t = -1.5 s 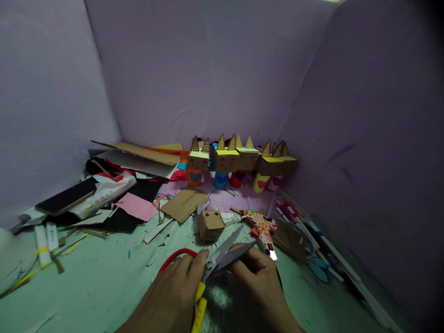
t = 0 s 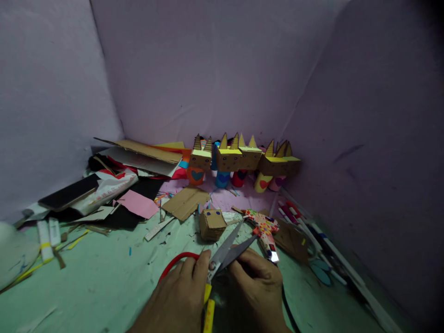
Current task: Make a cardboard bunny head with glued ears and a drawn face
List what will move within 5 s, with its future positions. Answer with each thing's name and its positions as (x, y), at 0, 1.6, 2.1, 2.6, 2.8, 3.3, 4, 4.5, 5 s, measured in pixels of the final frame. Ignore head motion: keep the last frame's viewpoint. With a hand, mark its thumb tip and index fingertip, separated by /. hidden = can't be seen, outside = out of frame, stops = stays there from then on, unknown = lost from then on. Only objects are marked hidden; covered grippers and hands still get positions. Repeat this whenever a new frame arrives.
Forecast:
red and yellow handled scissors: (210, 269) hidden (210, 269) (208, 267) (205, 269) (207, 271) (208, 273) (205, 278) (201, 272)
colorful patterned glue gun: (264, 228) (264, 228) (264, 228) (264, 228) (264, 228) (264, 228) (264, 228) (263, 226) (270, 216)
right hand: (227, 258)/(220, 269) (229, 254)/(220, 265) (229, 254)/(221, 265) (225, 266)/(216, 274) (241, 286)/(241, 291) (252, 260)/(250, 259) (284, 231)/(278, 218) (265, 241)/(267, 242) (279, 231)/(274, 227)

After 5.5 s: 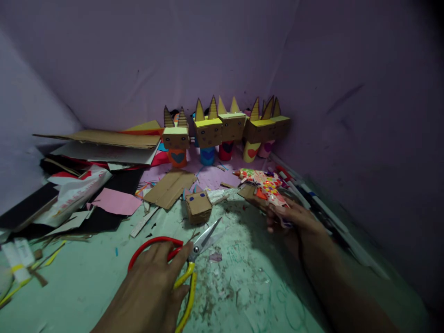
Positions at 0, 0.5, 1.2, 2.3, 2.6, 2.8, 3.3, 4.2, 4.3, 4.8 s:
colorful patterned glue gun: (265, 184) (259, 182) (245, 186) (239, 203) stops
left hand: (177, 282)/(191, 248) (181, 237)/(174, 201) (199, 223)/(195, 191) (188, 224)/(195, 198) stops
right hand: (273, 205)/(267, 201) (267, 209)/(255, 203) (241, 205)/(253, 209) (240, 223)/(230, 207) (237, 223)/(230, 211) (238, 224)/(231, 216) (239, 223)/(230, 214) (239, 225)/(231, 217) stops

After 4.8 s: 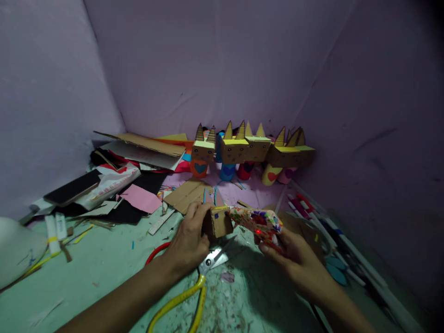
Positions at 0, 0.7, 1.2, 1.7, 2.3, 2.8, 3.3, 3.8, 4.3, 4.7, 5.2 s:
colorful patterned glue gun: (259, 223) (272, 203) (250, 218) stops
cardboard bunny head with pink and blue ears: (219, 222) (219, 220) (218, 218) (205, 220) (203, 222) (204, 223) (212, 234) (220, 246) stops
left hand: (203, 236)/(218, 210) (211, 232)/(216, 208) (210, 234)/(212, 207) (202, 235)/(197, 209) (198, 235)/(196, 211) (192, 236)/(196, 212) (197, 246)/(206, 220) (194, 261)/(215, 230) (194, 260)/(213, 229) stops
right hand: (259, 244)/(252, 235) (272, 223)/(268, 218) (255, 226)/(252, 236) (252, 253)/(245, 256) (234, 257)/(227, 258) (229, 256)/(225, 259) (235, 230)/(237, 239) (232, 232)/(233, 244) (246, 250)/(231, 231) (240, 252)/(228, 234) (239, 251)/(229, 235)

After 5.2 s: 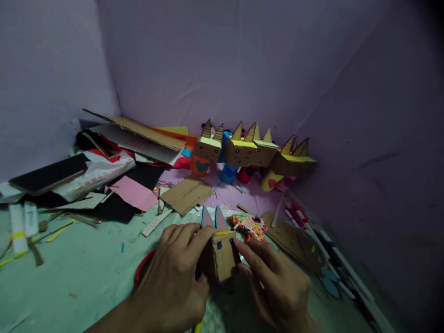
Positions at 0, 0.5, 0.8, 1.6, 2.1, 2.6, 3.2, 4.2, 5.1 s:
cardboard bunny head with pink and blue ears: (222, 254) (222, 247) (226, 248) (222, 256) (225, 256) (224, 257) (224, 258) (222, 251) (236, 262)
left hand: (196, 268)/(218, 234) (195, 258)/(215, 230) (192, 259)/(214, 229) (216, 256)/(210, 219) (219, 261)/(211, 222) (221, 263)/(211, 222) (220, 265)/(211, 223) (217, 256)/(209, 219) (228, 277)/(218, 228)
right hand: (245, 262)/(236, 244) (259, 243)/(256, 247) (255, 243)/(247, 229) (260, 268)/(266, 266) (233, 315)/outside (231, 308)/outside (230, 304)/outside (252, 258)/(257, 250) (242, 268)/(241, 227)

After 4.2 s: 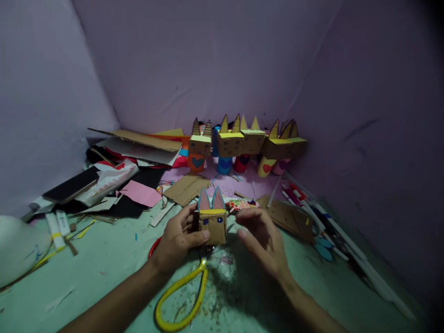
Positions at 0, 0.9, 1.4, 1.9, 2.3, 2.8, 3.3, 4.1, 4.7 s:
red and yellow handled scissors: (205, 256) (205, 256) (205, 256) (205, 256) (205, 256) (205, 256) (207, 248) (205, 250) (206, 227)
cardboard bunny head with pink and blue ears: (212, 226) (224, 233) (224, 233) (207, 214) (198, 203) (195, 202) (201, 195) stops
tiny white paper scrap: hidden hidden hidden hidden hidden hidden hidden (239, 237) (220, 254)
left hand: (211, 232)/(205, 205) (221, 246)/(212, 211) (222, 246)/(214, 212) (208, 221)/(198, 196) (201, 208)/(185, 184) (199, 215)/(185, 186) (182, 291)/(199, 267) (190, 274)/(198, 253) (220, 256)/(214, 229)
right hand: (240, 229)/(244, 223) (234, 239)/(233, 208) (231, 234)/(232, 208) (232, 234)/(235, 205) (244, 215)/(249, 236) (246, 221)/(245, 228) (238, 280)/(227, 281) (235, 242)/(244, 235) (220, 259)/(226, 232)

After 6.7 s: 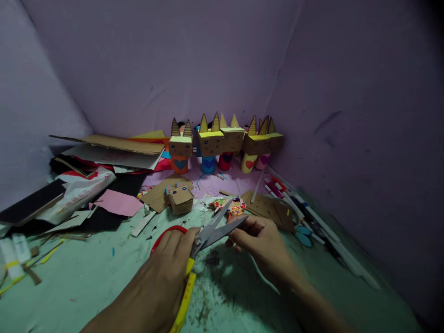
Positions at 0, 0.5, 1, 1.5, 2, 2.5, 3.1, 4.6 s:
left hand: (181, 269)/(202, 232) (183, 272)/(204, 236) (185, 273)/(205, 239) (183, 276)/(202, 239) (183, 275)/(202, 237) (178, 273)/(201, 236) (176, 275)/(198, 236) (165, 265)/(190, 234)
right hand: (223, 231)/(226, 234) (228, 244)/(224, 243) (229, 243)/(225, 243) (228, 240)/(225, 247) (225, 238)/(220, 243) (224, 239)/(219, 249) (224, 239)/(221, 250) (222, 231)/(212, 232)

